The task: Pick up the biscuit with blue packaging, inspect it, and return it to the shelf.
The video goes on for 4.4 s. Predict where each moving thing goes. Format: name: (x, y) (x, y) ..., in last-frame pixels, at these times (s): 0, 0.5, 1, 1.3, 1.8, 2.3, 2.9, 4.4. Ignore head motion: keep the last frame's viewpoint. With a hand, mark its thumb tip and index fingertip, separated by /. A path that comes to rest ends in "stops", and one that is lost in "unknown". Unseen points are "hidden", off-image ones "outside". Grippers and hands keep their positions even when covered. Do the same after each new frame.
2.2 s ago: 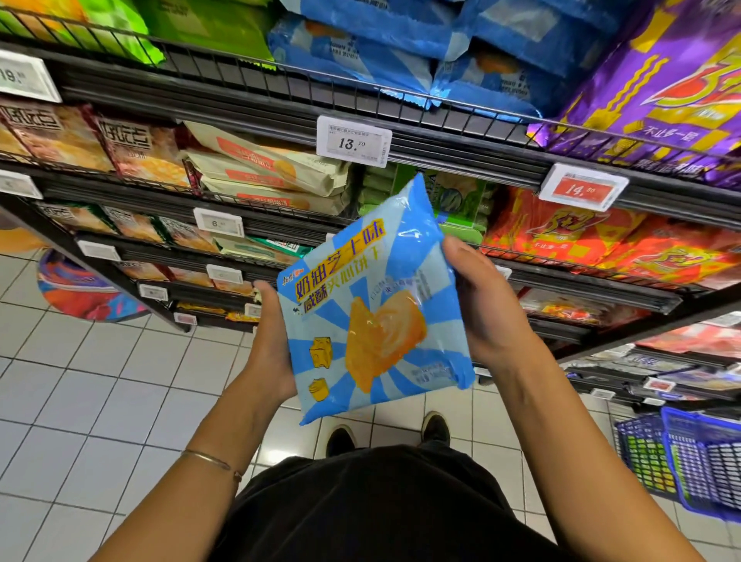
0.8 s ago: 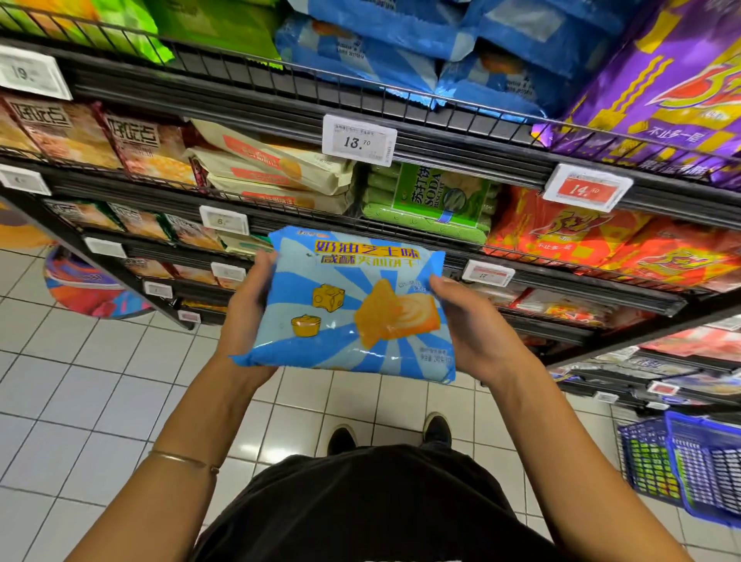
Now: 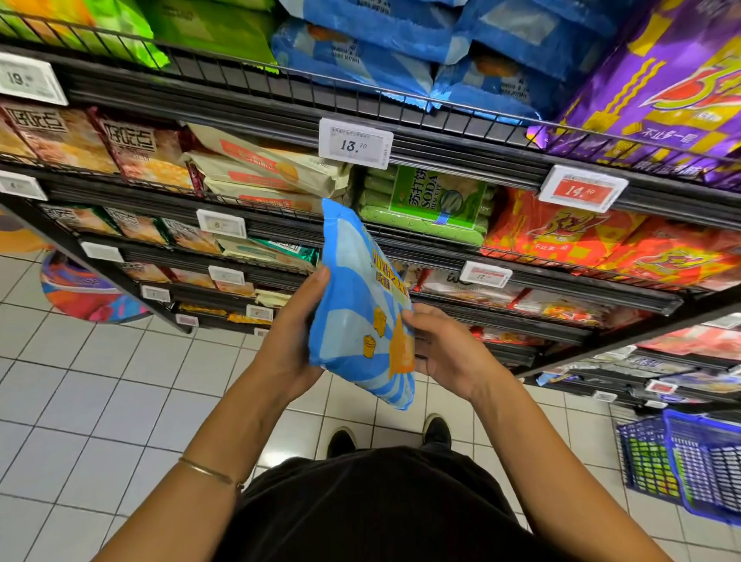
blue biscuit pack: (365, 307) (382, 292) (411, 295) (410, 289) (388, 289) (381, 287) (363, 327) outside
left hand: (326, 274)/(363, 272) (373, 273)/(385, 266) (384, 302)/(355, 266) (372, 292)/(356, 273) (375, 284)/(380, 271) (333, 275)/(387, 286) (323, 308)/(331, 302) (302, 539)/(359, 558)
right hand: (398, 316)/(396, 313) (403, 278)/(390, 272) (435, 281)/(372, 291) (429, 269)/(384, 279) (410, 279)/(393, 258) (414, 291)/(388, 295) (437, 308)/(430, 299) (512, 556)/(471, 489)

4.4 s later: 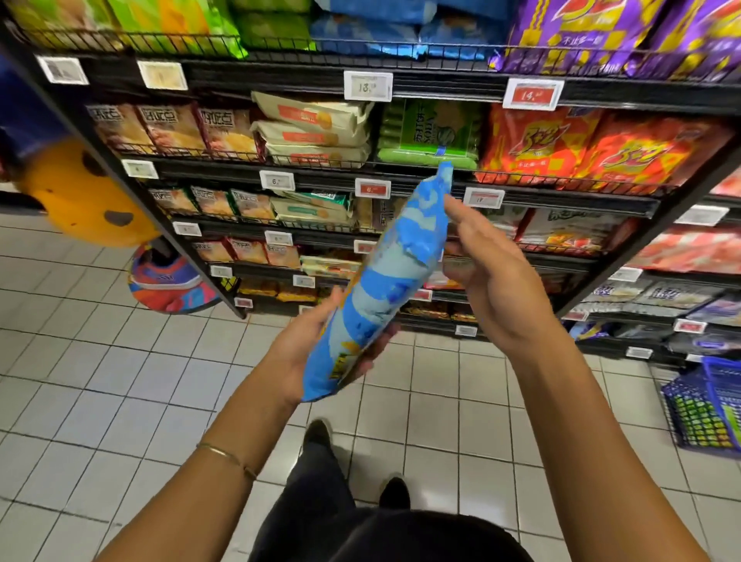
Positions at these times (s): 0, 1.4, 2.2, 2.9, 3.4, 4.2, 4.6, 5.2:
blue biscuit pack: (380, 284) (411, 259) (407, 264) (400, 297) (420, 298) (387, 310) (351, 298) (376, 297)
left hand: (347, 291)/(384, 305) (351, 243)/(343, 216) (295, 216)/(349, 206) (388, 271)/(387, 249) (395, 304)/(391, 285) (368, 267)/(407, 272) (309, 263)/(368, 254) (297, 264)/(335, 275)
right hand: (459, 223)/(436, 199) (474, 264)/(490, 208) (478, 279)/(472, 236) (399, 290)/(377, 288) (445, 267)/(399, 275) (410, 285)/(414, 245) (418, 289)/(421, 256) (422, 311)/(438, 278)

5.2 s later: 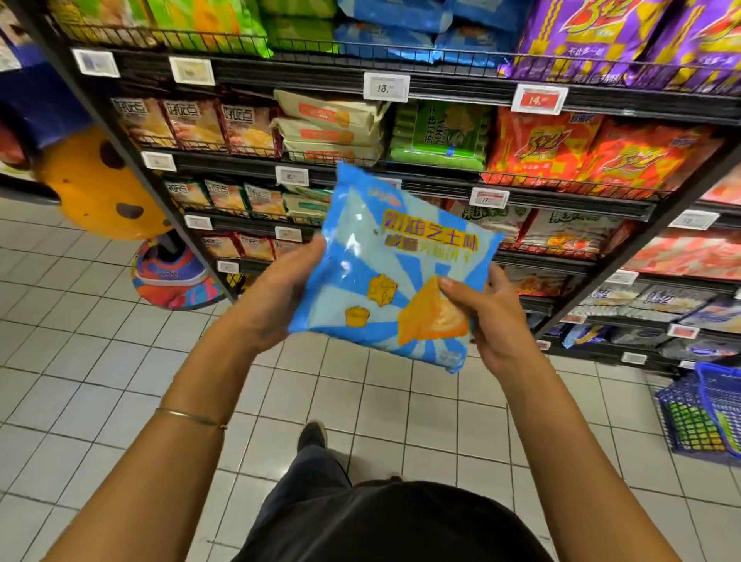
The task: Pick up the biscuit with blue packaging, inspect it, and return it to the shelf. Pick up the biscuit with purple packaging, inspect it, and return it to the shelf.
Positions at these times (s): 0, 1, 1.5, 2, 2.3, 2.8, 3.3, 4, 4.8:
blue biscuit pack: (397, 270) (399, 238) (404, 211) (403, 111) (431, 23) outside outside stops
left hand: (330, 232)/(362, 248) (389, 252)/(424, 283) (369, 201)/(364, 211) (360, 109)/(350, 87) (390, 10)/outside outside outside (386, 25)/outside (550, 33)/(521, 6)
right hand: (440, 285)/(452, 259) (444, 211)/(446, 180) (477, 162)/(420, 179) (451, 109)/(444, 102) (478, 33)/(474, 30) outside (479, 4)/outside (491, 13)/(504, 5) (616, 40)/(646, 31)

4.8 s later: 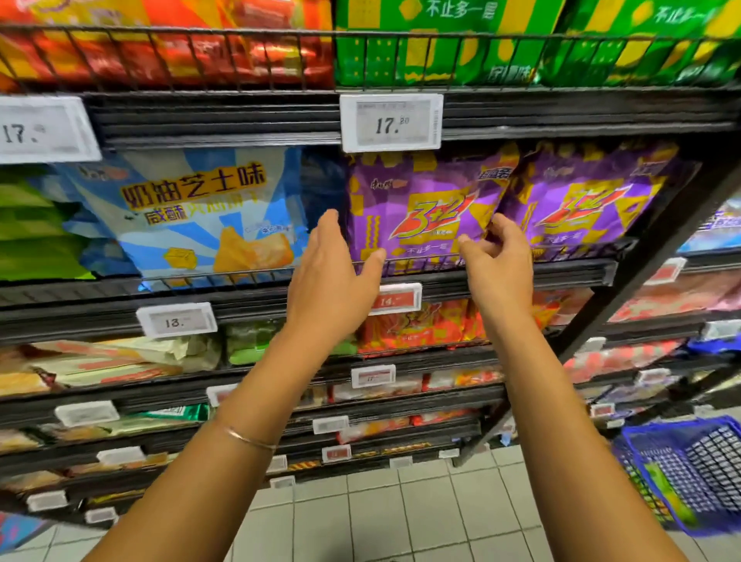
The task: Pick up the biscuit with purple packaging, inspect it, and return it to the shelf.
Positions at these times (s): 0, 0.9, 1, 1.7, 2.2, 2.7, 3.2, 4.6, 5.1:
purple 3+2 biscuit pack: (428, 211) (427, 191) (423, 182) (413, 244) (405, 341) (388, 416) (389, 460) (396, 486) (385, 480)
left hand: (379, 247)/(336, 210) (345, 189)/(354, 221) (336, 181)/(343, 210) (365, 251)/(340, 236) (351, 346)/(324, 333) (317, 400)/(344, 401) (301, 436)/(344, 443) (334, 465)/(358, 465) (311, 462)/(344, 463)
right hand: (459, 235)/(487, 215) (474, 222)/(490, 186) (468, 222)/(485, 185) (490, 262)/(489, 232) (459, 318)/(425, 318) (438, 367)/(411, 372) (439, 402)/(413, 409) (449, 400)/(412, 427) (441, 403)/(447, 425)

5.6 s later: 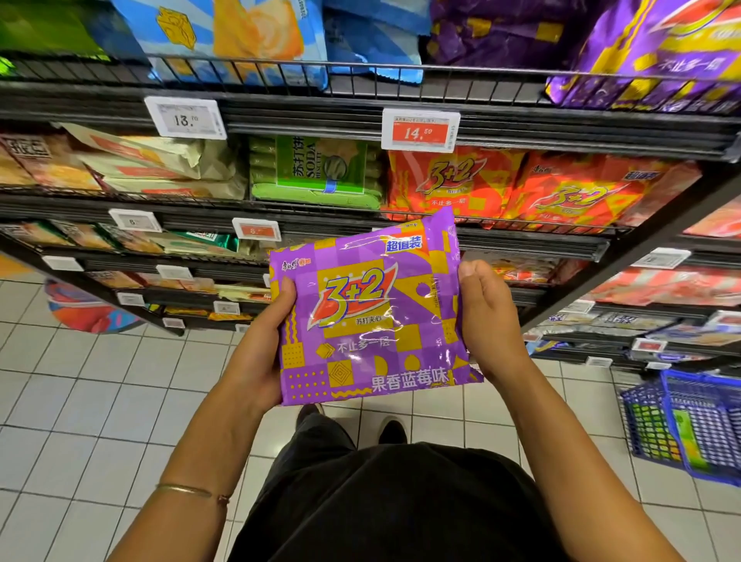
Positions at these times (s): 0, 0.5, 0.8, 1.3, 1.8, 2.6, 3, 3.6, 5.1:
purple 3+2 biscuit pack: (370, 311) (391, 310) (392, 319) (388, 323) (388, 321) (383, 317) (377, 308) (367, 298) (370, 270)
left hand: (293, 282)/(328, 295) (300, 261)/(343, 270) (294, 250)/(326, 263) (270, 261)/(299, 276) (279, 260)/(286, 275) (273, 262)/(279, 271) (265, 249)/(305, 273) (267, 260)/(312, 277) (282, 273)/(295, 271)
right hand: (464, 264)/(452, 289) (483, 271)/(462, 289) (483, 272)/(466, 292) (472, 272)/(457, 292) (474, 273)/(457, 294) (463, 267)/(445, 287) (457, 260)/(436, 277) (454, 253)/(429, 266) (462, 242)/(430, 249)

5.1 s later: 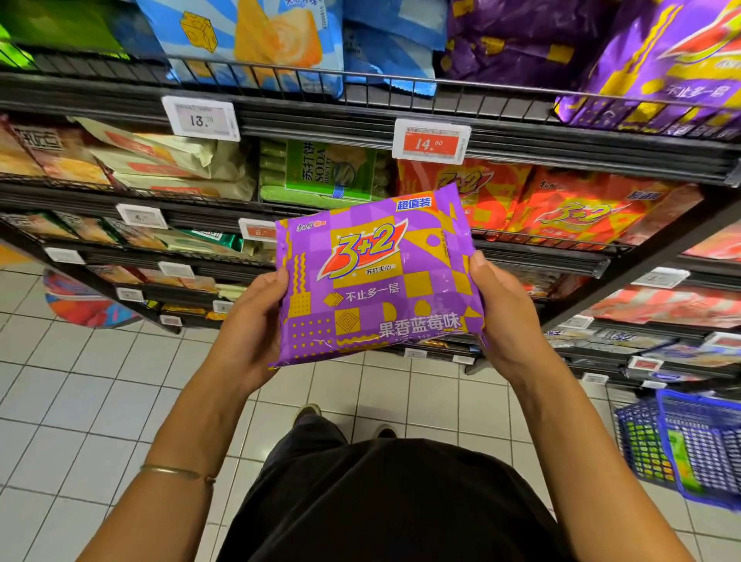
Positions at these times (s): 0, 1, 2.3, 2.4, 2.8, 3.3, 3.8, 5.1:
purple 3+2 biscuit pack: (376, 276) (369, 286) (369, 294) (369, 291) (373, 275) (386, 287) (375, 276) (404, 256)
left hand: (289, 275)/(301, 273) (277, 265)/(282, 291) (278, 271)/(288, 291) (279, 267)/(289, 287) (300, 220)/(325, 238) (322, 228)/(357, 231) (305, 239)/(352, 250) (361, 239)/(346, 229)
right hand: (468, 252)/(436, 258) (459, 272)/(433, 293) (460, 279)/(432, 294) (455, 279)/(427, 291) (422, 277)/(418, 283) (400, 283)/(370, 307) (417, 290)/(381, 326) (442, 277)/(421, 274)

